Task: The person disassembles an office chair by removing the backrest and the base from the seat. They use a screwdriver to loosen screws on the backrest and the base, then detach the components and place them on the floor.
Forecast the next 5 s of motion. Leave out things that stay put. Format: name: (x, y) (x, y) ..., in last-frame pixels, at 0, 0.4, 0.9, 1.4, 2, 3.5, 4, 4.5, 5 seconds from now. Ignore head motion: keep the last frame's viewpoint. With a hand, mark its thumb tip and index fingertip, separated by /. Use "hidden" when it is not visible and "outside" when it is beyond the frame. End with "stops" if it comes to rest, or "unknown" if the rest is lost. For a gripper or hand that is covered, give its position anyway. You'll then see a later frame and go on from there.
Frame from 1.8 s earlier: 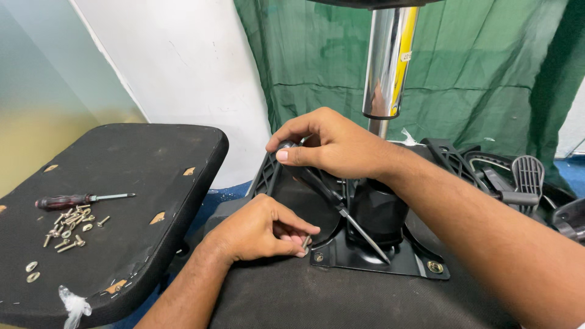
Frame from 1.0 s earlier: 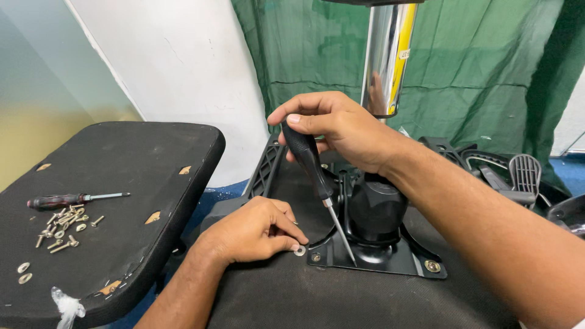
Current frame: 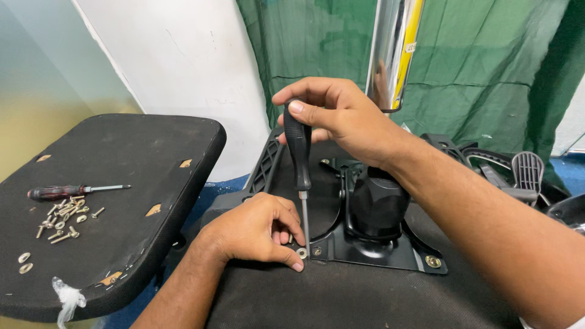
black-handled screwdriver: (302, 174) (297, 172) (301, 161) (300, 165) (297, 163) (332, 153) stops
flat metal washer: (302, 253) (302, 253) (292, 247) (292, 244) (287, 241) (287, 125) (285, 120) (284, 122) (284, 126)
silver screw: (291, 239) (290, 239) (289, 240) (289, 234) (287, 235) hidden hidden (281, 125) (288, 121)
left hand: (298, 272)/(299, 247) (299, 268)/(298, 247) (292, 255)/(294, 248) (290, 254)/(294, 242) (286, 249)/(289, 242) (278, 135)/(272, 125) (279, 133)/(271, 124) (273, 131)/(268, 130) (274, 131)/(272, 130)
right hand: (292, 105)/(276, 101) (290, 105)/(277, 98) (300, 89)/(288, 86) (292, 104)/(282, 95) (294, 99)/(285, 93) (291, 121)/(293, 110) (295, 121)/(290, 111) (292, 123)/(287, 111) (291, 126)/(286, 113)

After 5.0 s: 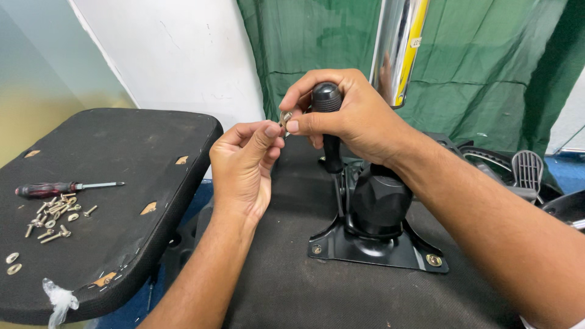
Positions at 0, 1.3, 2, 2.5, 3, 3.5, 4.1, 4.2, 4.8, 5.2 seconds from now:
black-handled screwdriver: (333, 154) (330, 154) (329, 155) (314, 161) (345, 104) (406, 101) (479, 174) (478, 178) (476, 183) (474, 183)
left hand: (273, 127)/(271, 126) (279, 135)/(272, 116) (98, 213)/(92, 205) (88, 221)/(74, 212) (344, 182)/(344, 157) (407, 214)/(422, 180) (440, 282)/(439, 250) (437, 275)/(440, 252) (425, 263)/(430, 251) (422, 262)/(426, 253)
right hand: (291, 122)/(286, 109) (288, 121)/(286, 115) (285, 118)/(288, 112) (280, 138)/(272, 116) (328, 43)/(321, 12) (392, 19)/outside (458, 135)/(473, 84) (447, 143)/(471, 89) (435, 139)/(477, 88) (474, 156)/(472, 84)

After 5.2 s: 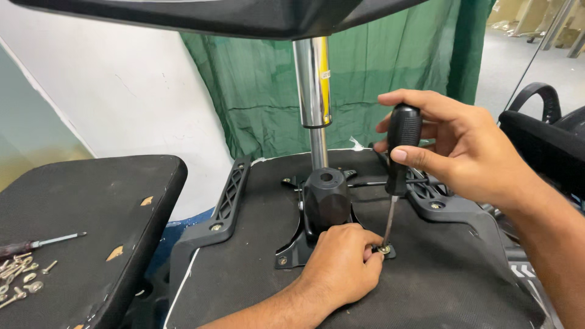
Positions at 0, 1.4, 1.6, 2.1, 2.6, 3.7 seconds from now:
black-handled screwdriver: (398, 176) (375, 168) (377, 167) (381, 170) (396, 166) (379, 169)
left hand: (379, 254)/(382, 246) (376, 250)/(372, 242) (375, 252)/(372, 244) (375, 251)/(374, 244) (380, 247)/(365, 246) (382, 246)/(369, 243)
right hand: (393, 155)/(382, 101) (359, 157)/(367, 102) (361, 153)/(372, 99) (390, 147)/(372, 104) (426, 115)/(401, 95) (397, 105)/(374, 102)

